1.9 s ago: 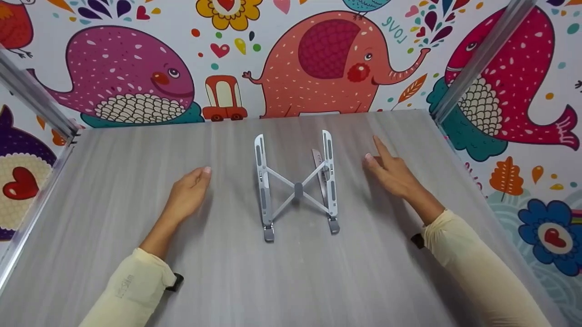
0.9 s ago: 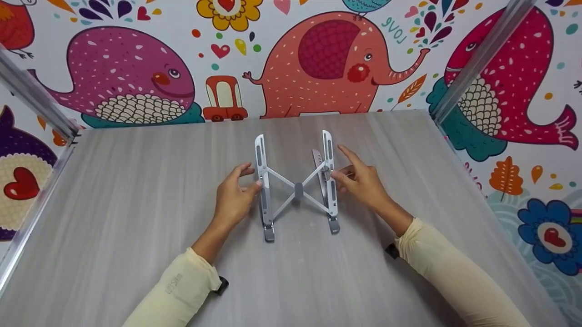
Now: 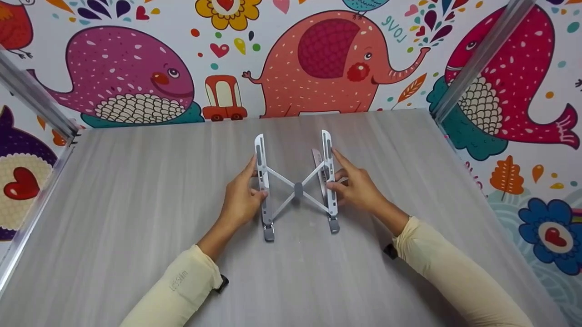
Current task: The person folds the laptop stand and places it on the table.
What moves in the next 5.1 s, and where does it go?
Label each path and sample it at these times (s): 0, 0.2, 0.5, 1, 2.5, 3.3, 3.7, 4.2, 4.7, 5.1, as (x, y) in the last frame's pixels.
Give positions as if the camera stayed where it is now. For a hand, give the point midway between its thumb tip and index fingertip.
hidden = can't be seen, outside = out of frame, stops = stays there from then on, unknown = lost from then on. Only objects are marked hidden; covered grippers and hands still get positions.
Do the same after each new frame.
silver folding laptop stand: (298, 190) (298, 190) (298, 189) (298, 189) (297, 186) (297, 182) stops
left hand: (261, 177) (262, 177) (263, 177) (264, 176) (268, 175) (273, 174) (277, 173) (282, 173) (284, 176) (287, 177)
right hand: (328, 173) (329, 173) (328, 172) (326, 173) (321, 174) (314, 174) (310, 174) (306, 173) (293, 176) (296, 177)

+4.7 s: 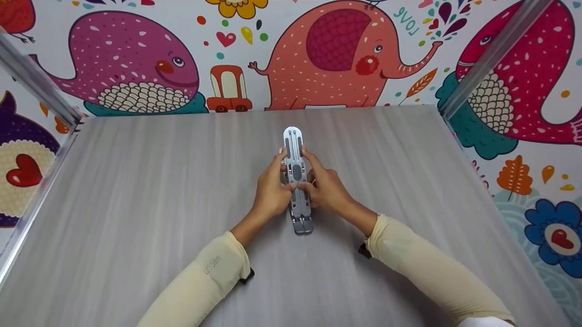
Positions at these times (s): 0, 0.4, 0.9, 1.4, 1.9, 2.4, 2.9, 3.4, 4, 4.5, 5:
left hand: (289, 170) (292, 171) (295, 202) (298, 210) (297, 206) (296, 206) (296, 210) (290, 214) (286, 212) (281, 209) (274, 217)
right hand: (298, 171) (301, 171) (301, 143) (285, 136) (284, 137) (284, 137) (289, 137) (306, 140) (322, 148) (326, 153) (333, 145)

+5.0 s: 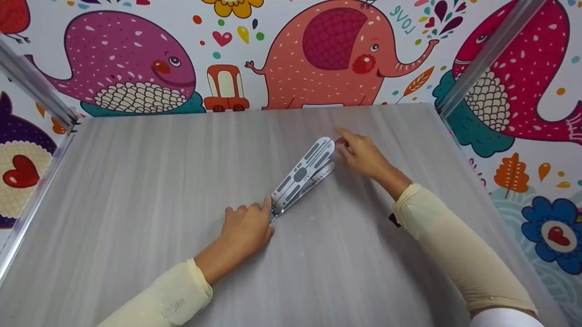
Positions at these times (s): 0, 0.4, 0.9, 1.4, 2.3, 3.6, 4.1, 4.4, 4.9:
left hand: (271, 216) (262, 222) (263, 223) (259, 216) (255, 187) (279, 181) (283, 179) (281, 180) (282, 174)
right hand: (330, 144) (321, 174) (320, 171) (323, 177) (330, 193) (331, 200) (333, 206) (331, 212) (324, 221)

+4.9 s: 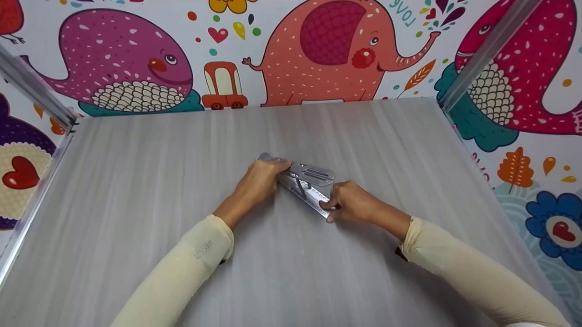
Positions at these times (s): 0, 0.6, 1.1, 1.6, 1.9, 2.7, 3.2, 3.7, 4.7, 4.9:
left hand: (281, 172) (287, 167) (292, 162) (296, 160) (295, 161) (286, 181) (288, 177) (288, 163) (294, 186) (293, 189)
right hand: (324, 219) (315, 224) (308, 225) (299, 231) (301, 230) (316, 174) (315, 170) (309, 157) (301, 183) (300, 185)

